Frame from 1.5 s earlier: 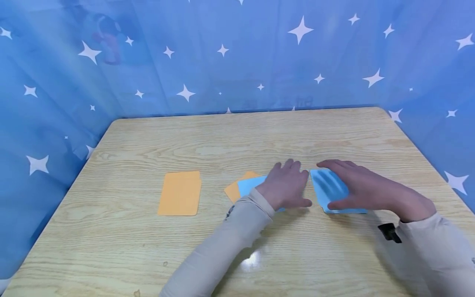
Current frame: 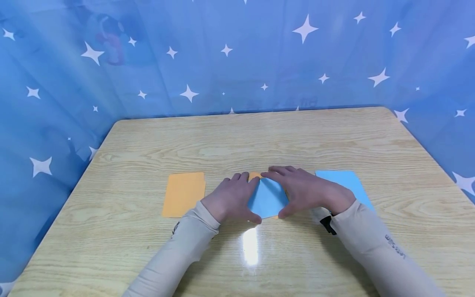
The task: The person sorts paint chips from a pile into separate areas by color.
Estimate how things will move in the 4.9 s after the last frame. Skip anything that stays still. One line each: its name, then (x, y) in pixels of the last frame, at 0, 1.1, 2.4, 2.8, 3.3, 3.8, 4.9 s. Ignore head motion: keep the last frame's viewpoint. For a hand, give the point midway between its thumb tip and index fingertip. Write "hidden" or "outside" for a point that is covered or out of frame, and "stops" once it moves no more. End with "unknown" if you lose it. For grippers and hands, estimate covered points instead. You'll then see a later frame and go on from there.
blue paint chip: (266, 197) (270, 194) (283, 177) (318, 175) (351, 181) (358, 191) (351, 196)
left hand: (265, 200) (269, 197) (279, 184) (309, 184) (339, 193) (349, 201) (316, 191)
right hand: (276, 195) (275, 192) (291, 184) (322, 184) (353, 193) (358, 201) (332, 187)

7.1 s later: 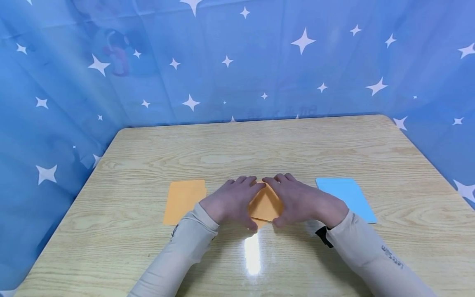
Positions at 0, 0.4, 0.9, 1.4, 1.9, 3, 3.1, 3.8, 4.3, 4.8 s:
orange paint chip: (265, 203) (266, 201) (265, 196) (254, 192) (217, 194) (182, 205) (182, 205) (194, 213) stops
orange paint chip: (259, 224) (259, 224) (259, 224) (259, 224) (259, 224) (259, 224) (259, 224) (259, 224) (259, 224) (269, 213)
left hand: (266, 207) (268, 205) (268, 201) (256, 198) (226, 198) (197, 209) (196, 210) (222, 202) (256, 203) (262, 210)
right hand: (276, 201) (271, 199) (273, 195) (265, 195) (236, 198) (203, 209) (204, 210) (229, 200) (267, 205) (267, 205)

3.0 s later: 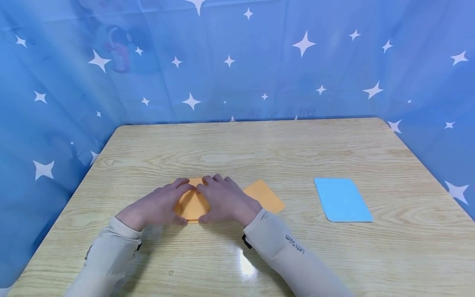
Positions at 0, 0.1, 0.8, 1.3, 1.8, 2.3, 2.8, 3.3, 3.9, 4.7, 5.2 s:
orange paint chip: (193, 200) (193, 200) (210, 206) stops
orange paint chip: (260, 200) (260, 200) (260, 200) (260, 200) (280, 207) (281, 209) (282, 210) (279, 206) (277, 196) (253, 182) (205, 181)
left hand: (198, 207) (197, 208) (223, 200) (257, 202) (263, 208) (264, 209) (264, 210) (264, 204) (261, 199) (238, 190) (200, 189)
right hand: (204, 207) (205, 208) (230, 198) (268, 204) (268, 203) (267, 204) (267, 202) (267, 201) (266, 196) (248, 188) (210, 187)

